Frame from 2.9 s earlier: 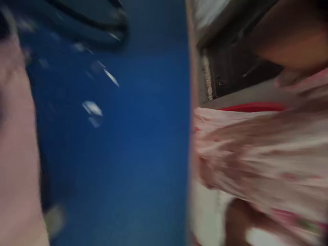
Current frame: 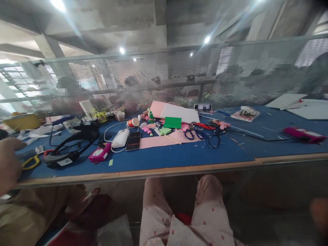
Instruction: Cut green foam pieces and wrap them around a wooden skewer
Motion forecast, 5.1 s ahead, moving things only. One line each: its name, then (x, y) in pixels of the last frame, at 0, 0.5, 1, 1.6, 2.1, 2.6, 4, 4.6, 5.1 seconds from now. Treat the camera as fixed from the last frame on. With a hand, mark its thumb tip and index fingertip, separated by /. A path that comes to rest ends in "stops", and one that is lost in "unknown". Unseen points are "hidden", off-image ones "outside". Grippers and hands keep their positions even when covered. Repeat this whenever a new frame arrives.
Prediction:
blue-handled scissors: (194, 132) (194, 132) (194, 132) (194, 132) (194, 132) (194, 132) (190, 131) (188, 122) (185, 123)

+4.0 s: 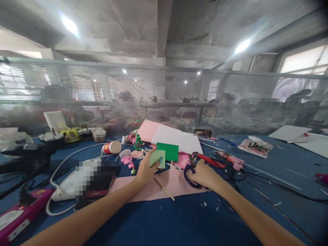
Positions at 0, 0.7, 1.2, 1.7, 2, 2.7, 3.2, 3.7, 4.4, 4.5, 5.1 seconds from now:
light green foam sheet: hidden (157, 160) (157, 158) (156, 156) (157, 156) (147, 140) (154, 142) (156, 139) (159, 142) stops
blue-handled scissors: (194, 171) (193, 160) (190, 163) (197, 163) (191, 159) (189, 169) (186, 170) (185, 172) (183, 174) stops
right hand: (189, 171)/(196, 165) (189, 155)/(193, 162) (193, 151)/(194, 166) (187, 157)/(193, 166) (186, 161)/(192, 161) (181, 163)/(186, 174) (180, 165)/(182, 178) unknown

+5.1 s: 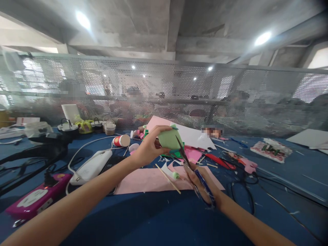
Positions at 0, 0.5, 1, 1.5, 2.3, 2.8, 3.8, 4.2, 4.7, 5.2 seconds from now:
light green foam sheet: (169, 139) (170, 139) (165, 133) (157, 128) (156, 128) (166, 114) (173, 130) stops
blue-handled scissors: (193, 171) (193, 171) (193, 171) (194, 142) (184, 139) (191, 162) (190, 167) stops
white sheet: (192, 137) (192, 137) (192, 137) (192, 137) (180, 133) (185, 135) stops
left hand: (169, 150)/(173, 129) (169, 150)/(172, 130) (167, 144)/(165, 125) (162, 137)/(156, 121) (161, 139)/(157, 122) (168, 127)/(169, 105) (171, 142)/(179, 120) stops
right hand: (185, 169)/(185, 177) (186, 171)/(184, 176) (186, 169)/(188, 177) (190, 146)/(199, 145) (177, 136)/(185, 138) (187, 158)/(182, 166) (182, 161)/(184, 169) (183, 160)/(185, 171) stops

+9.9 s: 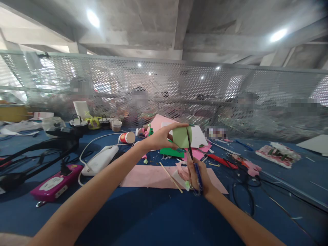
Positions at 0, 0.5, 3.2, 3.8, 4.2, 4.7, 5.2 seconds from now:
light green foam sheet: (181, 137) (182, 136) (157, 154) stops
blue-handled scissors: (193, 164) (193, 162) (218, 149) (207, 155) (204, 156) (203, 154) (200, 155)
left hand: (178, 149)/(189, 125) (179, 149)/(188, 124) (179, 152)/(180, 143) (183, 151)/(182, 141) (178, 140)/(175, 131) (184, 144)/(182, 142) (185, 141)/(182, 143)
right hand: (187, 156)/(189, 167) (187, 157)/(188, 167) (210, 141)/(206, 151) (198, 147)/(199, 160) (195, 150)/(196, 161) (191, 149)/(189, 155) (188, 152)/(188, 154)

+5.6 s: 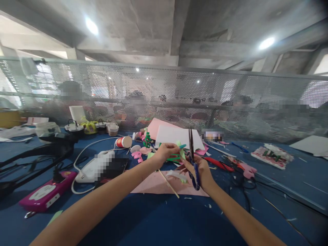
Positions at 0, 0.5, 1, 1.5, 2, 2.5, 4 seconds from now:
left hand: (183, 148)/(180, 151) (181, 144)/(178, 146) (183, 150)/(183, 149) (182, 149)/(177, 153) (182, 151)/(179, 158) (181, 146)/(178, 152) (184, 150)/(177, 153)

